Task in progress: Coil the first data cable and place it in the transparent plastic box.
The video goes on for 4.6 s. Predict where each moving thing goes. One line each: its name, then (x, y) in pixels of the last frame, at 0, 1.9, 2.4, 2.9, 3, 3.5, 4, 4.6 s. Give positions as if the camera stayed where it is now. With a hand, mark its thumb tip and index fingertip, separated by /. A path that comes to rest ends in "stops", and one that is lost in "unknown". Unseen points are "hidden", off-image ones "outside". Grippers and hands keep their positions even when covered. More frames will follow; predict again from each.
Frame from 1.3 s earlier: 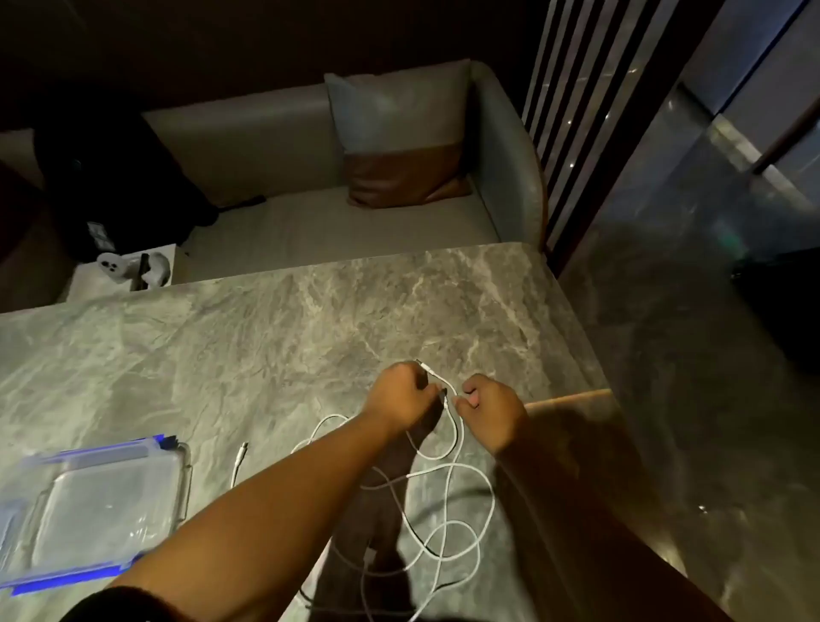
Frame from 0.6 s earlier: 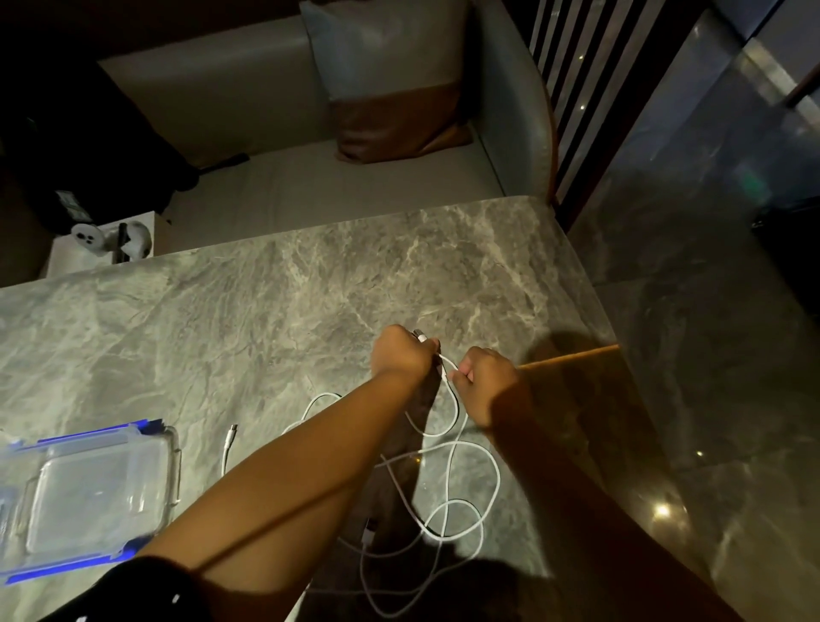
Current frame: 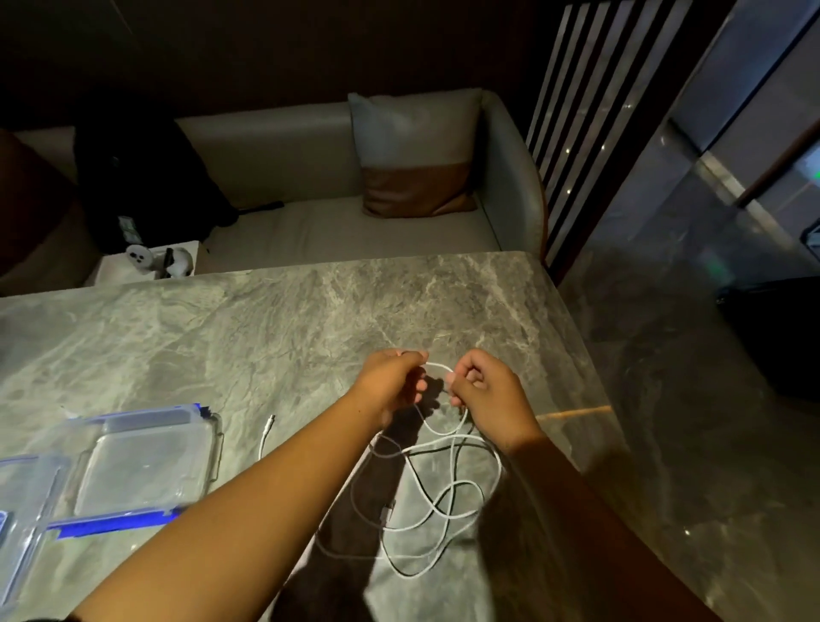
white data cable: (455, 417) outside outside outside outside outside outside outside
left hand: (426, 356)/(423, 363) outside outside outside outside outside outside/(16, 376) outside/(100, 531)
right hand: (448, 378)/(457, 386) outside unknown

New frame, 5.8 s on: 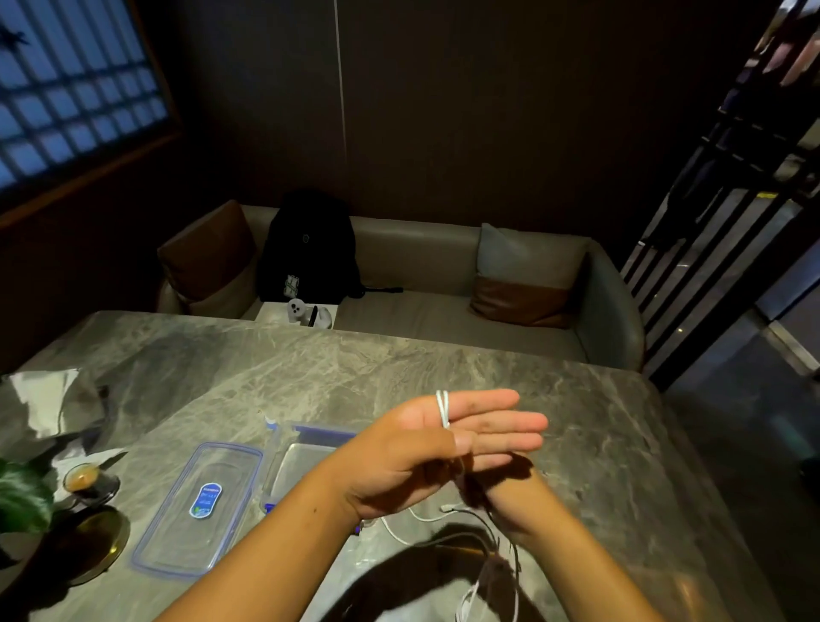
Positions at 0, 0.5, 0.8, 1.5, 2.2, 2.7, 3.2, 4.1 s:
white data cable: (445, 417) (426, 452) (427, 456) (501, 425) (494, 454) (466, 447) (442, 436) (432, 468)
left hand: (479, 439)/(515, 397) (435, 407)/(464, 384) (413, 398)/(441, 375) (494, 442)/(529, 444) (523, 492)/(567, 474) (497, 451)/(541, 450) (457, 402)/(508, 401) (447, 424)/(481, 429)
right hand: (463, 469)/(429, 469) (480, 510)/(481, 528) (599, 534)/(576, 539) (559, 291)/(523, 319) (491, 333)/(467, 350) unknown

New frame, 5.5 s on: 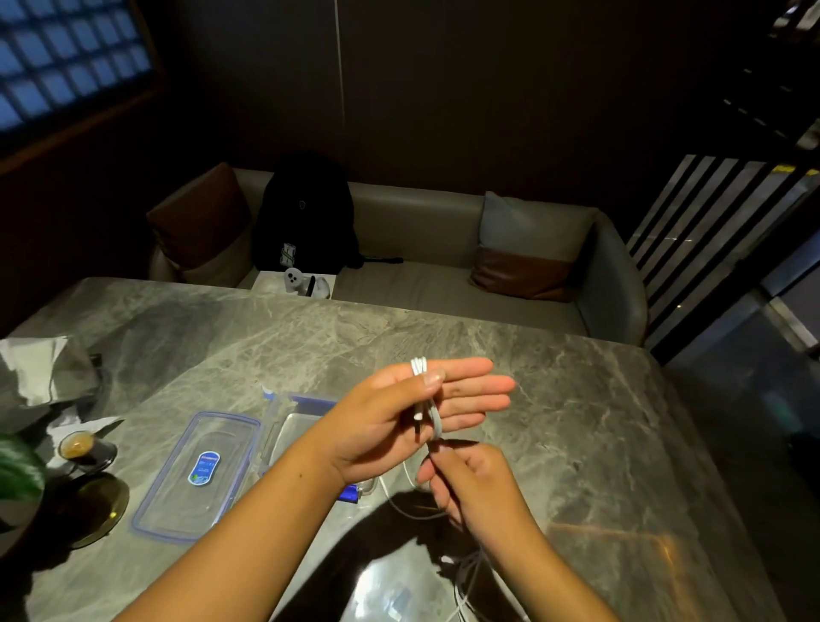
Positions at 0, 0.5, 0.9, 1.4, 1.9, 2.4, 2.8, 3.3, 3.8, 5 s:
white data cable: (428, 408) (435, 417) (461, 462) (484, 459) (426, 423) (422, 432) (440, 451) (443, 476) (441, 478) (448, 462)
left hand: (449, 375)/(492, 367) (459, 397)/(482, 391) (486, 453)/(518, 459) (510, 468)/(557, 477) (450, 397)/(498, 390) (443, 401)/(482, 395) (462, 425)/(495, 433) (470, 427)/(517, 441) (463, 430)/(505, 428) (437, 433)/(456, 429)
right hand: (434, 450)/(425, 487) (476, 466)/(473, 492) (523, 364)/(521, 390) (460, 353)/(478, 385) (431, 465)/(433, 474) (438, 474)/(457, 488) (443, 456)/(483, 456) (445, 449)/(428, 407) (440, 442)/(421, 426) (462, 437)/(467, 449)

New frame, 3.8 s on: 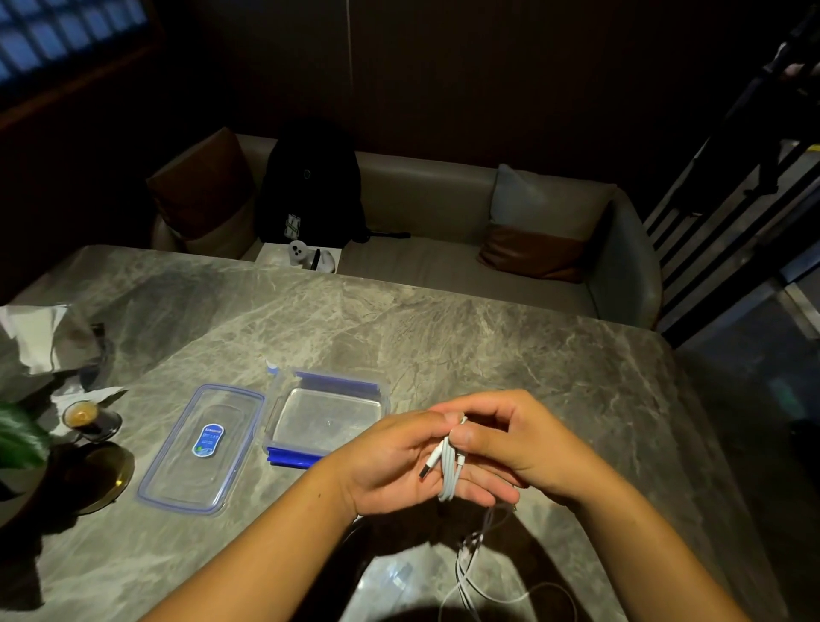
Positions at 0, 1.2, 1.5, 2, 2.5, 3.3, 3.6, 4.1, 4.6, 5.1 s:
white data cable: (450, 464) (457, 448) (446, 457) (447, 461) (461, 447) (447, 443) (441, 444) (449, 439) (438, 443) (430, 438)
left hand: (474, 416)/(519, 415) (446, 417)/(466, 414) (443, 408)/(466, 417) (440, 399)/(457, 429) (444, 421)/(456, 416) (434, 408)/(437, 411) (430, 408)/(434, 411) (439, 406)/(434, 413) (438, 412)/(432, 413) (426, 414)/(428, 397)
right hand: (449, 428)/(429, 410) (472, 422)/(477, 435) (458, 438)/(447, 425) (463, 430)/(460, 435) (489, 410)/(488, 409) (441, 435)/(426, 429) (443, 456)/(426, 442) (444, 430)/(449, 421) (439, 428)/(455, 447) (455, 436)/(462, 453)

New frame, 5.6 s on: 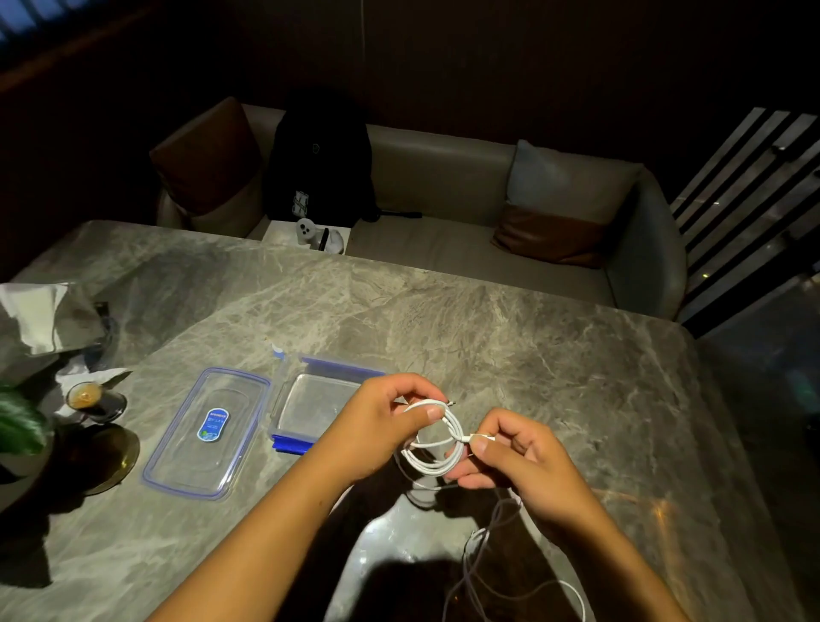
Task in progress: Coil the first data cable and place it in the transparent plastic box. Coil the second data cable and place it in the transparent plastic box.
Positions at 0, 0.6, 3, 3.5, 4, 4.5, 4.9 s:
white data cable: (433, 439) (420, 433) (309, 405) (310, 403) (320, 394) (305, 394) (305, 394)
left hand: (437, 408)/(444, 401) (415, 408)/(418, 400) (286, 404)/(280, 418) (289, 397)/(300, 412) (303, 372)/(286, 373) (387, 377)/(373, 341) (422, 421)/(419, 387)
right hand: (470, 437)/(476, 454) (435, 428)/(430, 435) (321, 393)/(325, 401) (319, 391)/(326, 397) (324, 372)/(338, 377) (396, 393)/(414, 361) (443, 425)/(456, 396)

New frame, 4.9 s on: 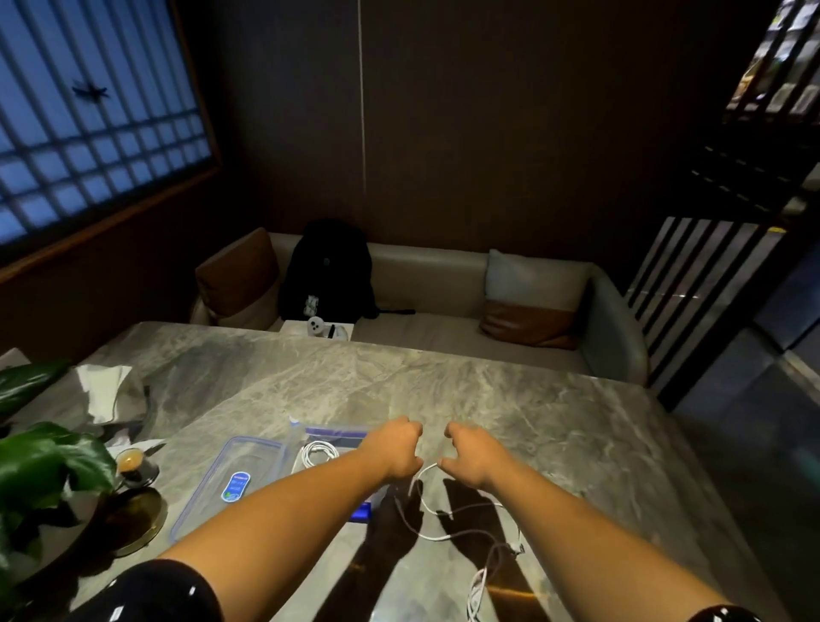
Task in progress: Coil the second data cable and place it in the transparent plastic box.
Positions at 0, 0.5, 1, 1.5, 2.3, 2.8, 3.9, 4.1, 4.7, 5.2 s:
white data cable: (461, 509) (461, 509) (458, 504) (451, 511) (478, 484) (500, 409) (487, 382) (475, 404) (469, 443) (499, 441)
left hand: (421, 456)/(417, 431) (437, 468)/(439, 448) (444, 505)/(444, 500) (444, 507)/(438, 506) (465, 480)/(457, 487) (499, 462)/(510, 486) (520, 429)/(582, 408) (501, 393)/(548, 369) (470, 398)/(497, 377) (458, 423)/(494, 404)
right hand: (438, 458)/(448, 437) (453, 477)/(457, 456) (466, 502)/(466, 490) (455, 507)/(463, 496) (463, 488)/(467, 486) (511, 396)/(516, 407) (501, 326)/(486, 363) (482, 377)/(482, 376) (469, 456)/(463, 474) (508, 447)/(508, 465)

